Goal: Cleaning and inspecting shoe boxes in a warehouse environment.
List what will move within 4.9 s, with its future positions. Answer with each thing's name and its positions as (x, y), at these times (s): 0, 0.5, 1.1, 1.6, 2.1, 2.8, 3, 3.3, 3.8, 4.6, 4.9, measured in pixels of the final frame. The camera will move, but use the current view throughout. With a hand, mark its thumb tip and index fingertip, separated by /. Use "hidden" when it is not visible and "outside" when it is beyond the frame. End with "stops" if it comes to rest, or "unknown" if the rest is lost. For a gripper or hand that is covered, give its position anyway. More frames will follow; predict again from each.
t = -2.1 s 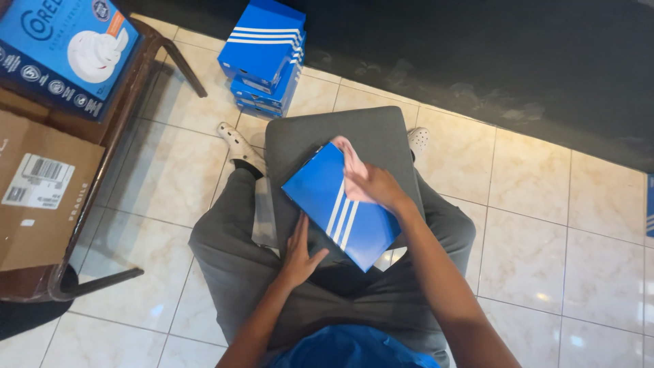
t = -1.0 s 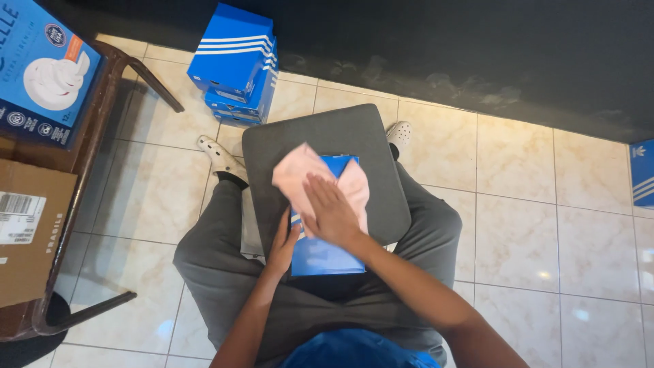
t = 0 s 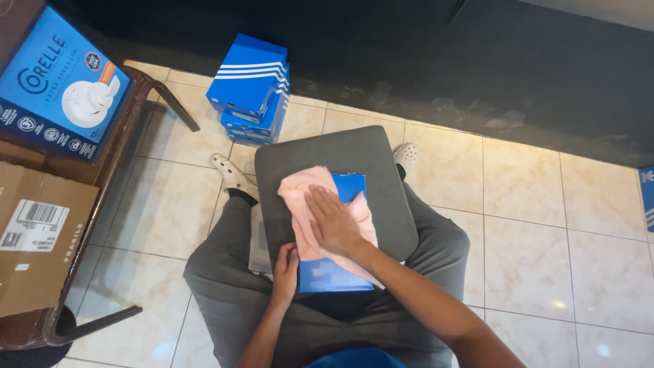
pink cloth: (325, 217) (328, 223) (342, 247) (331, 261) (335, 211) (359, 209) (362, 220) (371, 257) (352, 251) (336, 256) (326, 201)
left hand: (294, 248)/(297, 243) (296, 252)/(300, 249) (296, 251)/(300, 248) (295, 250)/(296, 243) (296, 250)/(300, 246) (306, 250)/(301, 233) (307, 247)/(301, 233) (307, 246)/(304, 234) (303, 259)/(304, 247) (298, 250)/(301, 238) (316, 260)/(301, 240)
right hand: (313, 220)/(307, 193) (309, 215)/(306, 198) (324, 247)/(314, 219) (311, 265)/(300, 237) (315, 207)/(314, 181) (352, 173)/(352, 172) (356, 189)/(357, 189) (363, 250)/(371, 226) (343, 250)/(349, 226) (310, 255)/(307, 228) (303, 185)/(306, 167)

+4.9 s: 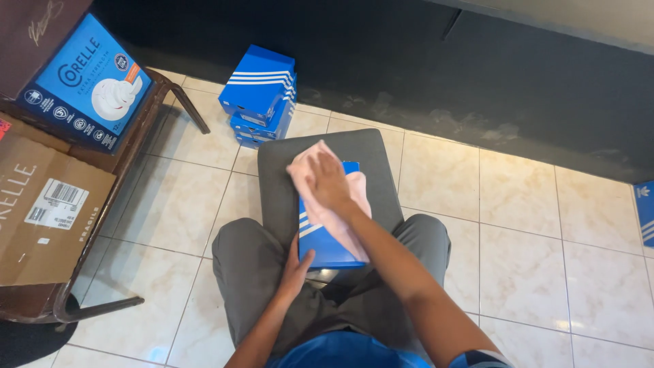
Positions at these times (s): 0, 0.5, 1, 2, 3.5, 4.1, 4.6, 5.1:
blue Adidas shoe box: (331, 216) (349, 229) (339, 221) (356, 233) (337, 223) (335, 209) (326, 196) (333, 191)
pink cloth: (327, 194) (398, 227) (386, 199) (392, 235) (352, 208) (378, 243) (371, 220) (343, 224)
left hand: (314, 246)/(301, 228) (307, 233)/(297, 223) (311, 229)/(294, 216) (317, 223)/(317, 216) (316, 231)/(304, 217) (337, 247)/(323, 230) (287, 200)/(277, 183) (312, 232)/(310, 217)
right hand: (306, 178)/(310, 161) (399, 205)/(405, 210) (373, 164)/(380, 179) (386, 240)/(400, 221) (336, 182)/(339, 161) (382, 222)/(390, 204) (380, 212)/(385, 208) (324, 238)/(320, 214)

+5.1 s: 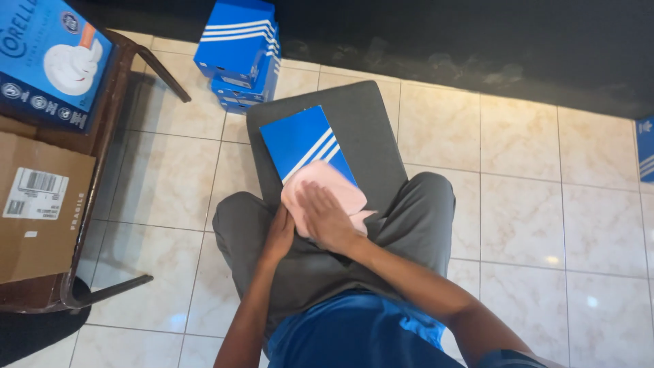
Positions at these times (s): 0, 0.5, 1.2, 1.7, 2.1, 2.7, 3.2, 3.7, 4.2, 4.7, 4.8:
blue Adidas shoe box: (310, 164) (334, 159) (330, 147) (333, 161) (340, 184) (314, 192) (309, 189) (309, 188) (313, 188) stops
pink cloth: (323, 198) (318, 162) (369, 181) (324, 189) (373, 198) (310, 195) (277, 175) (258, 191) (259, 219) (268, 154) (262, 158)
left hand: (292, 208)/(289, 192) (334, 231)/(344, 223) (289, 149)/(273, 133) (322, 246)/(326, 240) (325, 215)/(321, 192) (278, 240)/(255, 203) (258, 243)/(248, 218) (247, 226)/(239, 211) (240, 232)/(261, 224) (271, 227)/(241, 205) (270, 230)/(244, 210)
right hand: (305, 215)/(298, 190) (286, 154)/(286, 127) (372, 160)/(383, 153) (296, 214)/(283, 191) (377, 191)/(373, 191) (282, 213)/(282, 197) (258, 156)/(258, 150) (270, 229)/(254, 213) (277, 247)/(255, 238) (282, 177)/(272, 152) (270, 181)/(259, 158)

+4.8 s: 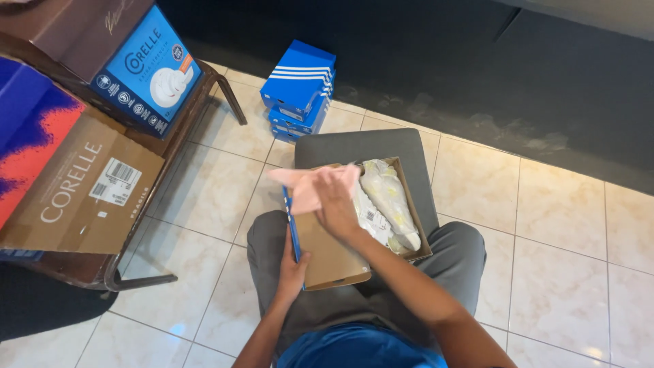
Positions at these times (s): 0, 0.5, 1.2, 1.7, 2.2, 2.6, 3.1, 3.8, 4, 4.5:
blue Adidas shoe box: (358, 220) (355, 228) (357, 227) (355, 233) (359, 230) (360, 233) (349, 222) (352, 228) (352, 228) (383, 212)
pink cloth: (316, 185) (342, 259) (310, 206) (322, 254) (342, 255) (342, 255) (342, 255) (301, 193) (332, 203) (456, 248)
left hand: (310, 251)/(289, 229) (303, 250)/(287, 229) (302, 250)/(287, 230) (306, 254)/(284, 232) (316, 252)/(289, 227) (314, 254)/(289, 227) (305, 250)/(278, 230) (296, 248)/(281, 228) (295, 248)/(281, 230) (345, 254)/(340, 219)
right hand: (319, 207)/(314, 185) (348, 250)/(344, 232) (311, 227)/(294, 215) (323, 278)/(319, 269) (348, 294)/(312, 274) (346, 260)/(286, 236) (331, 241)/(274, 231) (312, 201)/(308, 196) (346, 221)/(342, 216) (458, 259)/(459, 252)

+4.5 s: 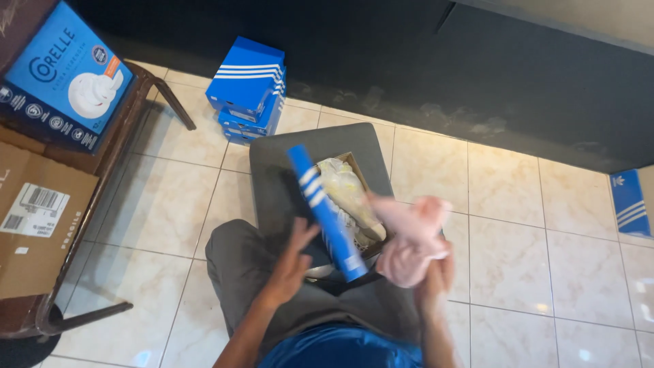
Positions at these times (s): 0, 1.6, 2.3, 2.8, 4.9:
blue Adidas shoe box: (340, 212) hidden hidden (493, 60) outside
pink cloth: (411, 239) (360, 183) (350, 174) stops
right hand: (414, 249)/(414, 243) (372, 189)/(376, 185) unknown

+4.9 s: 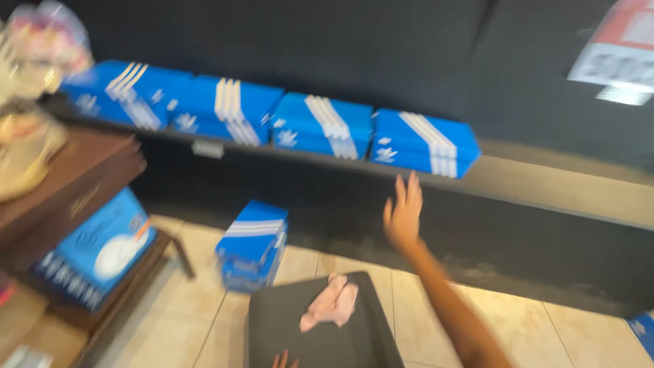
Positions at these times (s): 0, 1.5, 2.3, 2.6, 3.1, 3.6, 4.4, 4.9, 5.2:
pink cloth: (331, 303) (331, 303) (331, 303) (331, 303) (331, 303) (337, 352) outside (263, 354) (278, 365)
blue Adidas shoe box: (252, 233) (252, 233) (252, 247) (250, 249) (254, 247) (287, 320) (311, 362) (316, 357) (321, 358)
left hand: (300, 366)/(302, 347) (233, 293)/(235, 270) (236, 301)/(232, 280) (233, 296)/(228, 287) (232, 290)/(223, 288) outside/(231, 362) outside/(256, 360) outside/(256, 363) outside/(231, 365)
right hand: (391, 202)/(398, 179) outside/(347, 356) outside/(344, 354) outside/(345, 361) outside/(344, 360) outside/(346, 365) outside outside/(270, 363) (291, 363)/outside

